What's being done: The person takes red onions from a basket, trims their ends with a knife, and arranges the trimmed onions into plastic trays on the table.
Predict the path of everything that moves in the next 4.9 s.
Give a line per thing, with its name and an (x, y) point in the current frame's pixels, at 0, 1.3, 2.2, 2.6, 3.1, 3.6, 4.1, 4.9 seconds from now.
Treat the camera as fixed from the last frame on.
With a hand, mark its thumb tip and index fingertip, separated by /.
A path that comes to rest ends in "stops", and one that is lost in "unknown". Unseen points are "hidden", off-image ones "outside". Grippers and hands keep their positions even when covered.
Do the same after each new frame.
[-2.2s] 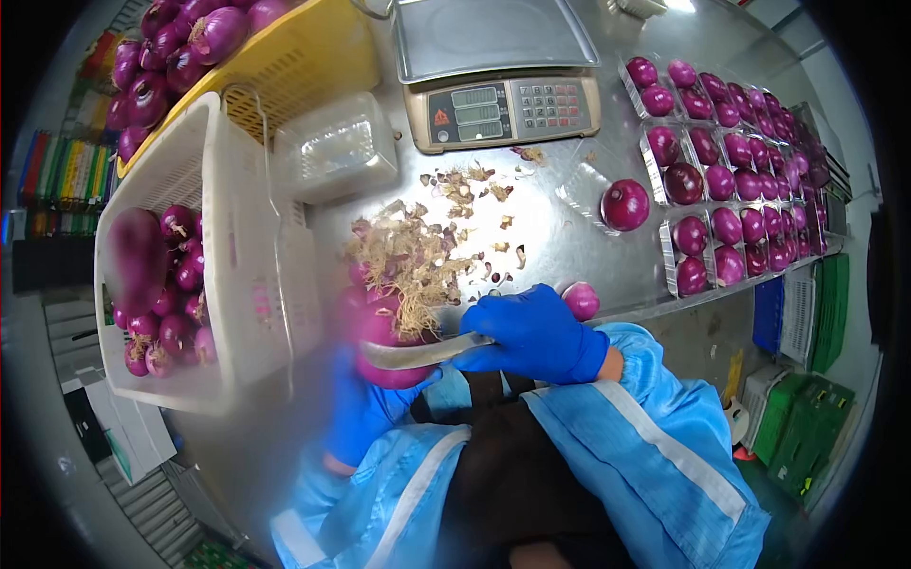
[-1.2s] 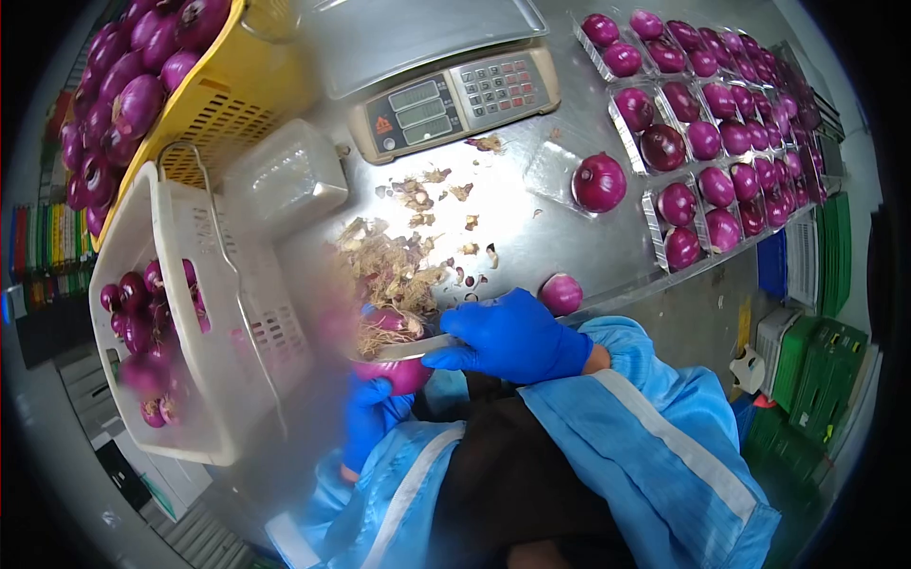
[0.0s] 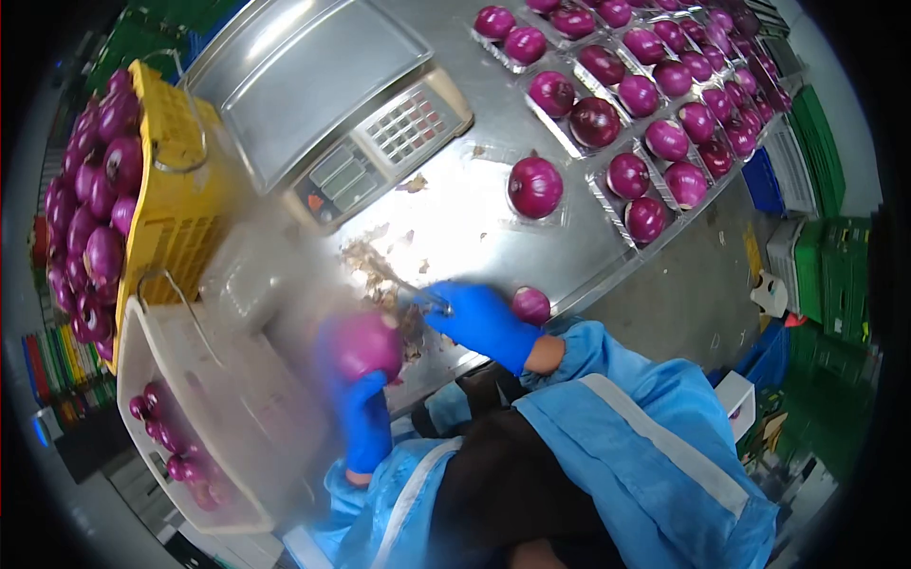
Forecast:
knife: (413, 293) (501, 209) (567, 186) (675, 227) (770, 158) (767, 157) (579, 189) (446, 247)
red onion: (366, 347) (300, 106) (501, 189) (610, 139) (776, 92) hidden hidden hidden
red onion: (534, 186) (535, 183) (524, 192) (637, 166) (780, 134) hidden hidden hidden
clear plastic tray: (512, 189) (512, 189) (510, 198) (626, 166) (777, 113) hidden hidden hidden
clear plastic tray: hidden hidden hidden hidden hidden hidden (235, 277) (361, 213)
left hand: (382, 378)/(330, 321) (331, 123)/(301, 76) (510, 201)/(498, 174) (649, 171)/(613, 99) (507, 219)/(489, 195) (383, 284)/(362, 263) (283, 297)/(257, 280) (429, 305)/(426, 295)
right hand: (422, 319)/(426, 310) (525, 236)/(525, 179) (556, 219)/(565, 190) (670, 206)/(661, 199) (778, 150)/(777, 143) (774, 137)/(767, 128) (554, 193)/(536, 171) (420, 272)/(417, 208)

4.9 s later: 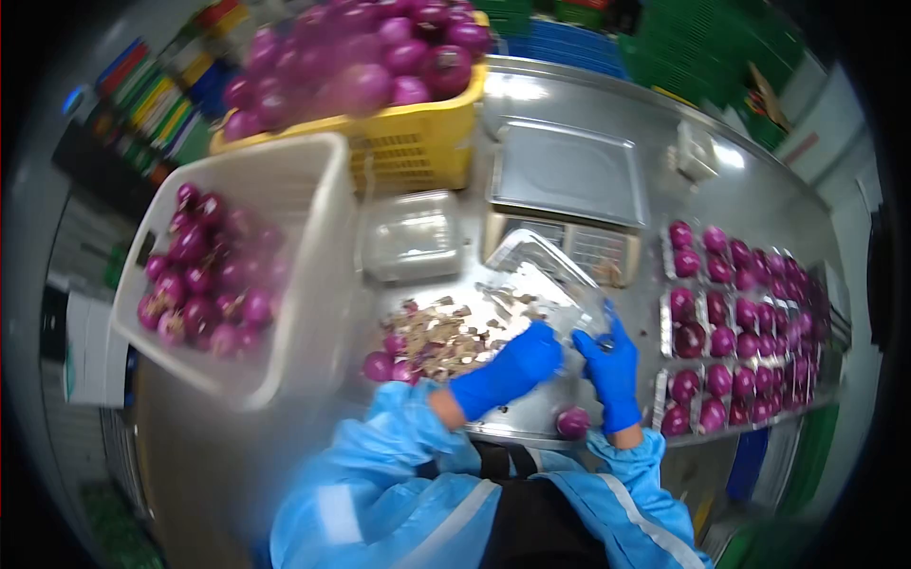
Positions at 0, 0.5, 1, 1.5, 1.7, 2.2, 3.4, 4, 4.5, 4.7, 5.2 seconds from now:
knife: (601, 339) (666, 385) (518, 369) (498, 375) (493, 362) (449, 428) (475, 395) (604, 383) (630, 351) (527, 362) (493, 374)
clear plastic tray: (548, 277) (610, 353) stops
red onion: hidden hidden (326, 335) (311, 305) (266, 260) (413, 420) (421, 397) (577, 374) (628, 366) stops
left hand: (554, 365)/(559, 357) (304, 375)/(309, 335) (303, 334)/(316, 314) (299, 309)/(310, 272) (266, 279)/(258, 205) (431, 447)/(443, 372) (403, 370)/(461, 383) (497, 416)/(506, 395) (331, 470)/(359, 440) (179, 399)/(211, 388) (154, 265)/(146, 262)
right hand: (578, 340)/(600, 306) (654, 384)/(667, 377) (507, 392)/(510, 368) (485, 396)/(493, 374) (494, 388)/(500, 380) (480, 448)/(492, 420) (494, 415)/(504, 398) (571, 399)/(593, 344) (615, 358)/(624, 327) (536, 374)/(531, 375) (483, 387)/(483, 379)

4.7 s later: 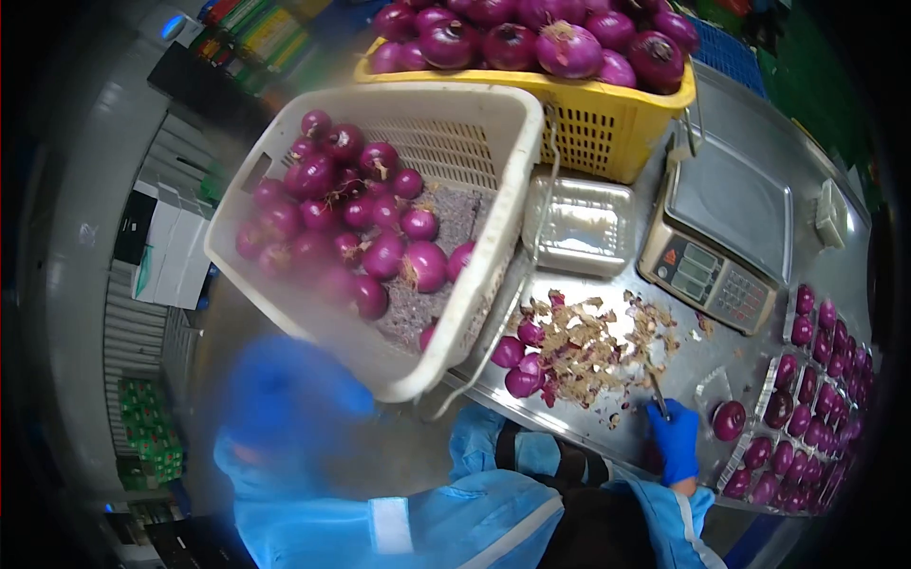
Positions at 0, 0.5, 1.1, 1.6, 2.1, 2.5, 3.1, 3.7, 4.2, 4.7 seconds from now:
knife: (656, 391) (624, 395) (606, 402) (602, 400) (600, 399) (600, 403) (611, 377) (581, 454) (630, 436) (618, 452)
red onion: hidden hidden (272, 189) (276, 185) (395, 181) (488, 194) (488, 194) hidden hidden hidden
red onion: hidden hidden hidden hidden hidden hidden (430, 159) (593, 449) (585, 418) (596, 437)
left hand: (314, 416)/(352, 392) (265, 195)/(256, 190) (301, 222)/(288, 199) (296, 206)/(291, 196) (365, 202)/(361, 189) (401, 224)/(392, 192) (437, 199)/(424, 120) (581, 499)/(605, 406) (580, 408)/(582, 387) (579, 410)/(613, 422)
right hand: (660, 407)/(655, 405) (611, 406)/(612, 398) (598, 415)/(604, 403) (597, 415)/(603, 403) (595, 415)/(603, 400) (596, 419)/(603, 404) (604, 392)/(605, 384) (604, 476)/(618, 441) (636, 460)/(639, 448) (622, 473)/(634, 448)

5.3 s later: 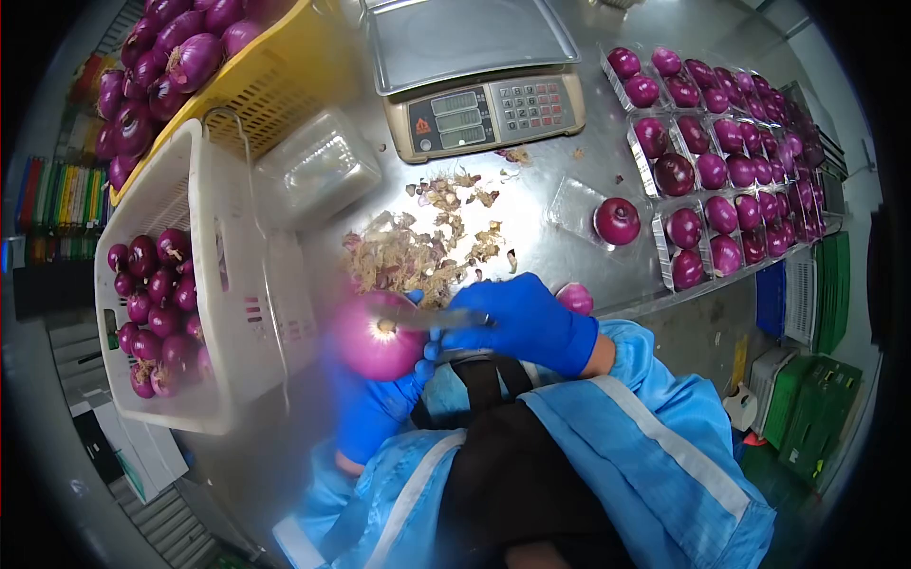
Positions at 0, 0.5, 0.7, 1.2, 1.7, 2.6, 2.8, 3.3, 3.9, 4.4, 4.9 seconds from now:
knife: (434, 319) (461, 280) (425, 268) (469, 297) (417, 345) (635, 225) (631, 223) (786, 272) (788, 272) (784, 275) (762, 295)
clear plastic tray: (589, 212) (589, 212) (589, 212) (589, 212) (589, 212) (600, 215) (591, 221) (775, 217) (796, 223) hidden hidden
red onion: (615, 222) (615, 222) (615, 222) (615, 222) (615, 222) (615, 221) (609, 226) (787, 233) (799, 236) hidden hidden
red onion: (380, 336) (386, 352) (390, 337) (391, 319) (401, 317) (587, 198) (575, 204) (773, 192) (796, 207) hidden hidden
clear plastic tray: hidden hidden hidden hidden hidden hidden hidden hidden hidden (350, 137) (327, 166)
left hand: (339, 328)/(393, 305) (334, 333)/(408, 319) (339, 325)/(396, 303) (420, 341)/(364, 281) (438, 337)/(384, 283) (580, 211)/(579, 158) (561, 214)/(554, 172) (765, 226)/(741, 162) (535, 200)/(524, 184) (331, 178)/(318, 158) (322, 188)/(321, 178)
right hand: (447, 342)/(451, 315) (476, 309)/(475, 304) (422, 326)/(416, 294) (436, 336)/(427, 296) (420, 363)/(409, 328) (622, 250)/(633, 236) (619, 250)/(629, 237) (782, 265)/(783, 267) (803, 256)/(798, 254) (796, 258)/(790, 250) (785, 264)/(779, 261)

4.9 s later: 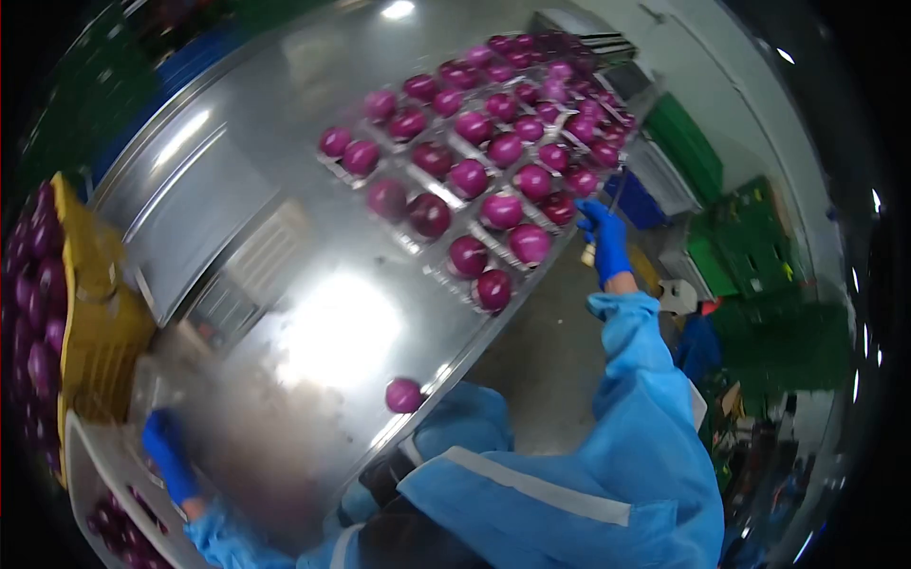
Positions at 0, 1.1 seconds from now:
knife: (589, 248) (311, 377)
clear plastic tray: (168, 398) (330, 349)
left hand: (175, 418)/(170, 410) (322, 534)/(300, 502)
right hand: (595, 203)/(588, 203) (310, 407)/(303, 396)

